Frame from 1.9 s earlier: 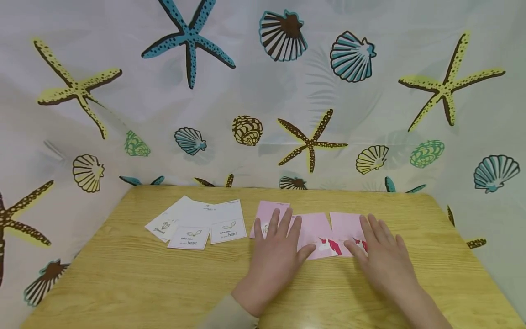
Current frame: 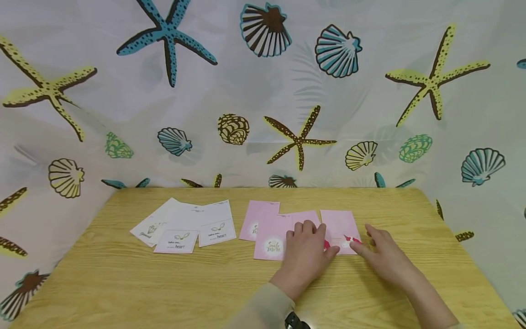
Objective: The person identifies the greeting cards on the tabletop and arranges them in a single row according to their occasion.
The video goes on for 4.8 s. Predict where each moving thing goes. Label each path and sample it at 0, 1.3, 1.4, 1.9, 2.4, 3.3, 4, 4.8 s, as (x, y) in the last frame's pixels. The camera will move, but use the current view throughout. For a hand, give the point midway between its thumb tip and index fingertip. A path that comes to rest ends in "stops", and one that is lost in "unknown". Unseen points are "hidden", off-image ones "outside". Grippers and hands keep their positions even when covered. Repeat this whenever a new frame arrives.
pink unicorn greeting card: (341, 231) (341, 231) (341, 231) (342, 231) (341, 230) (348, 224) (351, 216) (363, 218)
left hand: (311, 230) (309, 233) (309, 233) (310, 232) (310, 232) (311, 231) (317, 228) (329, 228)
right hand: (335, 227) (333, 233) (333, 233) (332, 229) (335, 223) (341, 222) (344, 215) (355, 217)

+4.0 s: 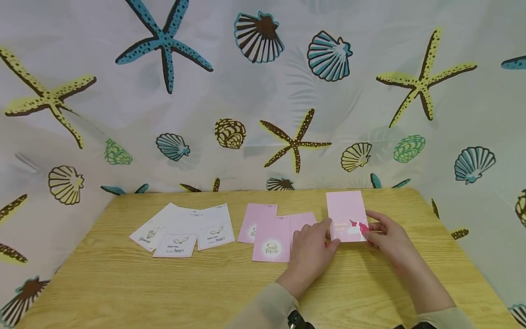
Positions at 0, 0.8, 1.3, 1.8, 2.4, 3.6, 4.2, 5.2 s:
pink unicorn greeting card: (347, 217) (359, 218) (374, 216) (384, 218) (389, 218) (390, 221) (399, 220) (398, 218)
left hand: (315, 229) (326, 229) (340, 222) (349, 224) (357, 231) (364, 239) (374, 238) (377, 235)
right hand: (341, 216) (352, 217) (368, 215) (377, 217) (381, 217) (376, 232) (383, 232) (383, 230)

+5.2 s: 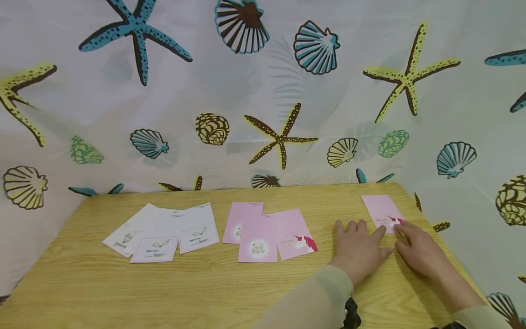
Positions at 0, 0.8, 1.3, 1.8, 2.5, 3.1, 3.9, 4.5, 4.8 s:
left hand: (363, 231) (326, 218) (291, 217) (265, 220) (259, 232) (260, 238) stops
right hand: (369, 226) (345, 215) (322, 213) (301, 214) (289, 219) (288, 220) (290, 219) (289, 223) (290, 224)

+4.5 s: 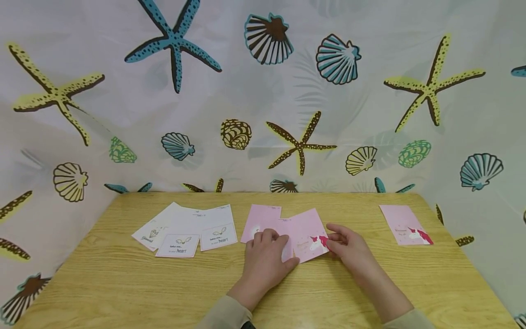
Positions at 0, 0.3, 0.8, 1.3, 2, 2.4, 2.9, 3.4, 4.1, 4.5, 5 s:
pink unicorn greeting card: (308, 235) (308, 235) (315, 226) (315, 220) (332, 218) (345, 221) (354, 223) (361, 222) (367, 225) stops
left hand: (276, 242) (277, 241) (277, 236) (283, 228) (301, 226) (313, 229) (320, 228) (327, 230) (333, 231) (337, 231) (341, 239)
right hand: (306, 227) (307, 228) (314, 223) (314, 219) (329, 217) (340, 221) (348, 223) (356, 225) (357, 230) (357, 231) (356, 236)

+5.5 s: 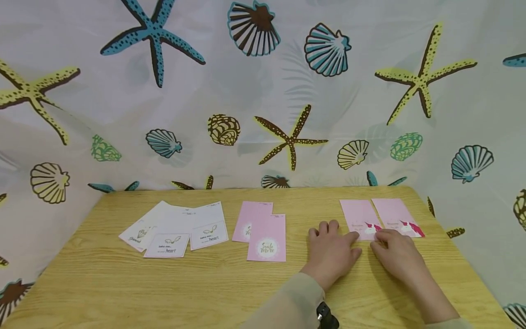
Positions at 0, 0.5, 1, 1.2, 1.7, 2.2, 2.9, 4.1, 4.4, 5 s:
left hand: (336, 233) (337, 232) (335, 228) (328, 226) (303, 221) (268, 220) (240, 228) (241, 237) stops
right hand: (349, 230) (350, 229) (349, 228) (345, 225) (329, 222) (304, 221) (280, 223) (270, 230) stops

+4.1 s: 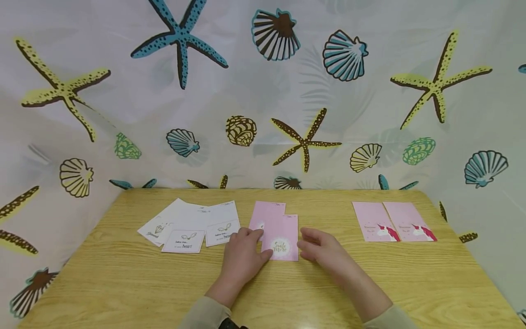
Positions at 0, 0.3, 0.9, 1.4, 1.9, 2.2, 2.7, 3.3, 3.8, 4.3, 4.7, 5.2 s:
pink Smile More greeting card: (280, 238) (280, 238) (279, 234) (280, 234) (281, 233) (282, 230) (288, 222) (304, 217) (319, 217) (328, 217) (334, 219) (337, 222)
left hand: (254, 235) (254, 235) (254, 235) (254, 235) (255, 234) (254, 231) (258, 223) (273, 217) (287, 216) (296, 216) (301, 217) (305, 223)
right hand: (283, 229) (280, 229) (281, 228) (280, 229) (279, 233) (280, 230) (287, 224) (302, 218) (316, 218) (324, 218) (330, 220) (330, 223)

